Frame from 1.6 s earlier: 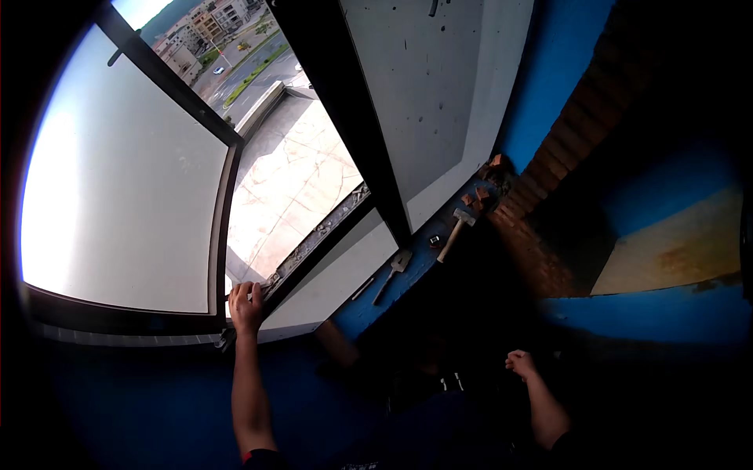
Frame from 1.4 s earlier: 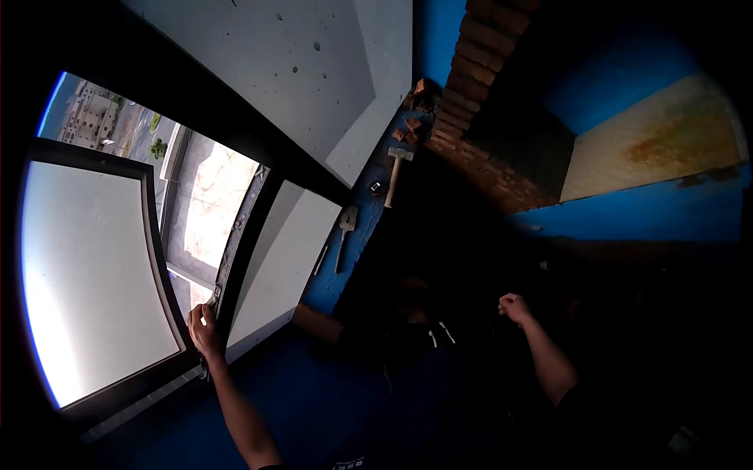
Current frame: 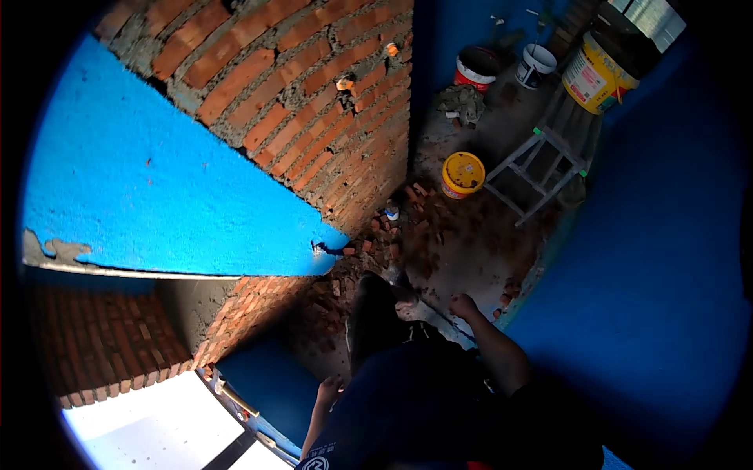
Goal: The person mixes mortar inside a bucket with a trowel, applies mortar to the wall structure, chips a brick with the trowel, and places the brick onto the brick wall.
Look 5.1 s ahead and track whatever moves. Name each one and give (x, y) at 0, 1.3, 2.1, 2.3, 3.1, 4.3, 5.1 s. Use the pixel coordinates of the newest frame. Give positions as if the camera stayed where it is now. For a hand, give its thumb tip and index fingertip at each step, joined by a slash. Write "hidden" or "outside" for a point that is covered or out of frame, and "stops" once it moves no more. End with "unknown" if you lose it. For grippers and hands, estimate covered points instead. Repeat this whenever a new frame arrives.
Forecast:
steel brick cleaver: hidden (616, 62) (616, 62) (616, 62) (616, 62) (630, 45) (622, 20)
left hand: (340, 379)/(338, 378) (400, 177)/(394, 178) (443, 90)/(443, 93) (434, 68)/(431, 72) (448, 58)/(448, 60) (615, 24)/(625, 34) (624, 20)/(624, 21)
right hand: (446, 303)/(448, 304) (523, 215)/(521, 213) (576, 142)/(574, 147) (601, 120)/(600, 125) (623, 57)/(629, 59) (626, 18)/(629, 20) (614, 66)/(621, 76)

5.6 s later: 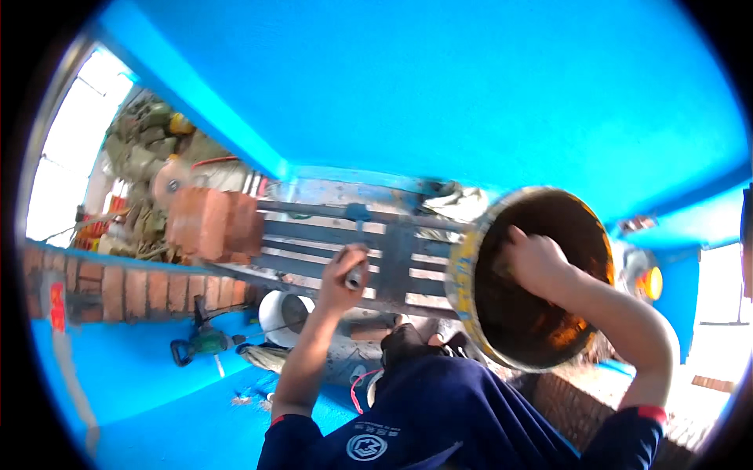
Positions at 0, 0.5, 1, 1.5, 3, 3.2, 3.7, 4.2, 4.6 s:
large yellow mortar bucket: (533, 280) (533, 280) (533, 280) (533, 280) (548, 284) stops
green-handled trowel: (504, 263) (534, 260) (569, 255) (521, 270) (565, 263) (550, 267) (549, 287) (574, 258) (566, 286)
steel brick cleaver: (355, 249) (192, 226) (202, 227) (212, 210) stops
left hand: (365, 267)/(366, 260) (205, 234)/(197, 225) (214, 233)/(209, 216) (304, 214)/(304, 195) (497, 254)/(499, 220) (497, 252)/(499, 218) (497, 255)/(500, 220) (498, 255)/(500, 219) (502, 258)/(505, 222)
right hand: (515, 271)/(514, 257) (555, 287)/(559, 282) (602, 267)/(599, 255) (520, 281)/(523, 258) (559, 255)/(563, 253) (536, 268)/(542, 262) (563, 311)/(567, 299) (583, 290)/(587, 274) (559, 319)/(557, 313)

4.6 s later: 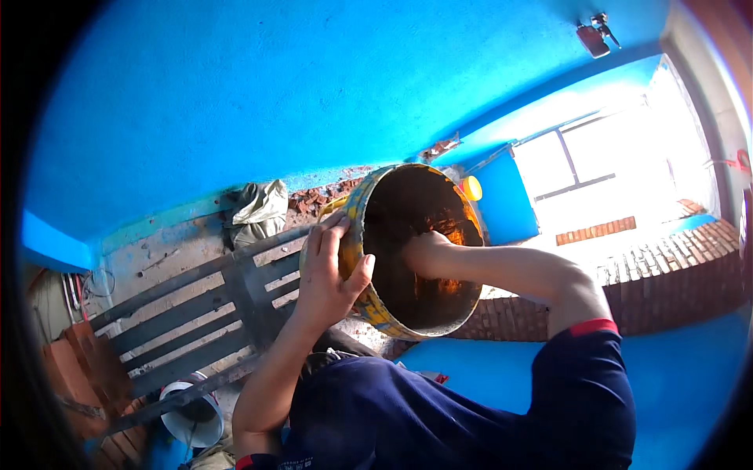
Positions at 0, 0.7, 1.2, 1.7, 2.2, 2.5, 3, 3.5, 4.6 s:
green-handled trowel: (415, 237) (428, 289) (408, 265) (448, 234) (421, 290) (400, 285) (450, 234) (412, 249) (416, 206)
left hand: (364, 258)/(346, 220) (366, 278)/(339, 219) (363, 279)/(327, 223) (356, 275)/(330, 217) (366, 280)/(335, 224) (362, 275)/(329, 222) (361, 264)/(329, 215) (360, 276)/(322, 245) (353, 267)/(317, 247)
right hand: (426, 268)/(420, 263) (440, 308)/(450, 307) (414, 271)/(420, 275) (468, 254)/(470, 250) (434, 303)/(441, 302) (407, 302)/(417, 304) (473, 247)/(478, 239) (404, 260)/(406, 248) (406, 201)/(410, 191)

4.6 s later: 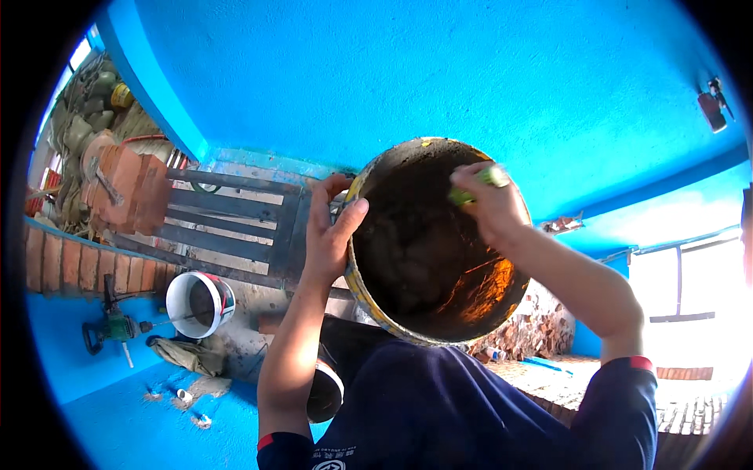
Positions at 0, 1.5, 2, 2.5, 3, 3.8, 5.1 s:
large yellow mortar bucket: (438, 241) (429, 242) (433, 236) (438, 235) (429, 239) (420, 234) (417, 204)
green-handled trowel: (464, 195) (452, 224) (435, 249) (403, 211) (450, 213) hidden (437, 268)
left hand: (361, 203)/(348, 182) (362, 208)/(320, 175) (361, 206)/(317, 170) (359, 202)/(320, 169) (358, 207)/(312, 173) (371, 205)/(326, 172) (365, 230)/(340, 182)
right hand: (453, 183)/(463, 178) (469, 251)/(462, 240) (459, 272)/(448, 263) (403, 237)/(399, 223) (458, 231)/(462, 223) (468, 240)/(472, 235) (422, 278)/(432, 289)

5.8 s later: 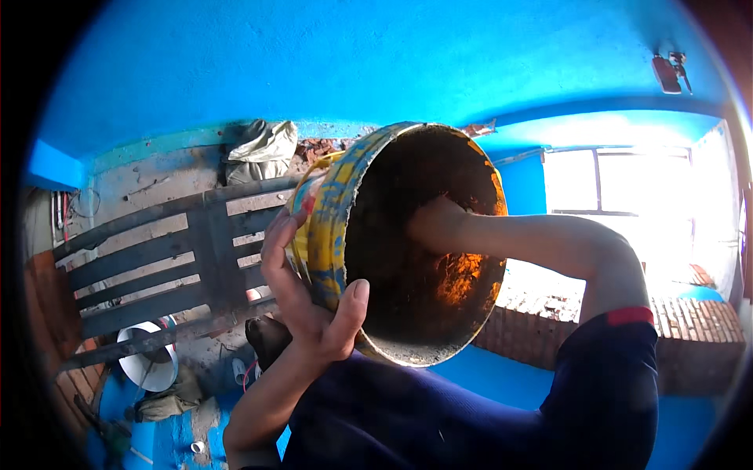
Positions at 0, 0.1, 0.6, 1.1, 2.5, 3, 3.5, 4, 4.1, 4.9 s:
large yellow mortar bucket: (402, 242) (396, 240) (408, 227) (419, 246) (421, 273) (422, 264) (423, 274) (423, 278) (423, 273) (426, 260)
green-handled trowel: (406, 272) (405, 273) (402, 279) (445, 222) (372, 246) (480, 206) (361, 207) (409, 220) (442, 232) (354, 202)
left hand: (356, 290)/(290, 222) (354, 291)/(288, 225) (357, 299)/(292, 228) (343, 292)/(264, 215) (343, 270)/(234, 229) (340, 277)/(236, 227) (344, 272)/(226, 234) (349, 272)/(233, 234) (349, 272)/(234, 231) (342, 273)/(245, 220)
right hand: (429, 242)/(430, 236) (431, 252)/(432, 244) (409, 301)/(421, 298) (482, 258)/(485, 243) (370, 272)/(377, 259) (489, 188)/(496, 185) (346, 234)/(355, 226) (399, 251)/(402, 241) (435, 252)/(439, 242) (337, 207)/(337, 206)

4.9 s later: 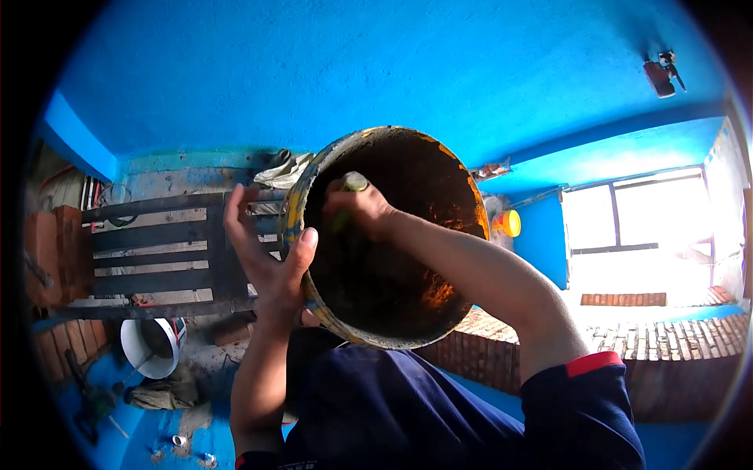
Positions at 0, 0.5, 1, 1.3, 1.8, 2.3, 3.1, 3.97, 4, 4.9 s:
large yellow mortar bucket: (387, 237) (391, 241) (395, 235) (380, 237) (384, 241) (393, 233) (381, 237) (378, 229) (379, 230) (367, 227)
green-handled trowel: (344, 202) (416, 238) (398, 187) (368, 189) (416, 245) (409, 199) (404, 223) (389, 218) (390, 219) hidden
left hand: (309, 236)/(244, 187) (305, 233)/(231, 190) (314, 236)/(249, 188) (312, 234)/(252, 184) (311, 235)/(235, 190) (316, 241)/(261, 187) (314, 235)/(253, 187) (317, 249)/(288, 196) (318, 250)/(289, 196) (332, 249)/(299, 187)
right hand: (329, 204)/(329, 205) (413, 259)/(417, 252) (380, 172)/(385, 176) (351, 181)/(352, 184) (418, 242)/(418, 239) (397, 178)/(401, 191) (396, 213)/(399, 213) (396, 236)/(397, 222) (400, 237)/(401, 226) (420, 271)/(414, 264)

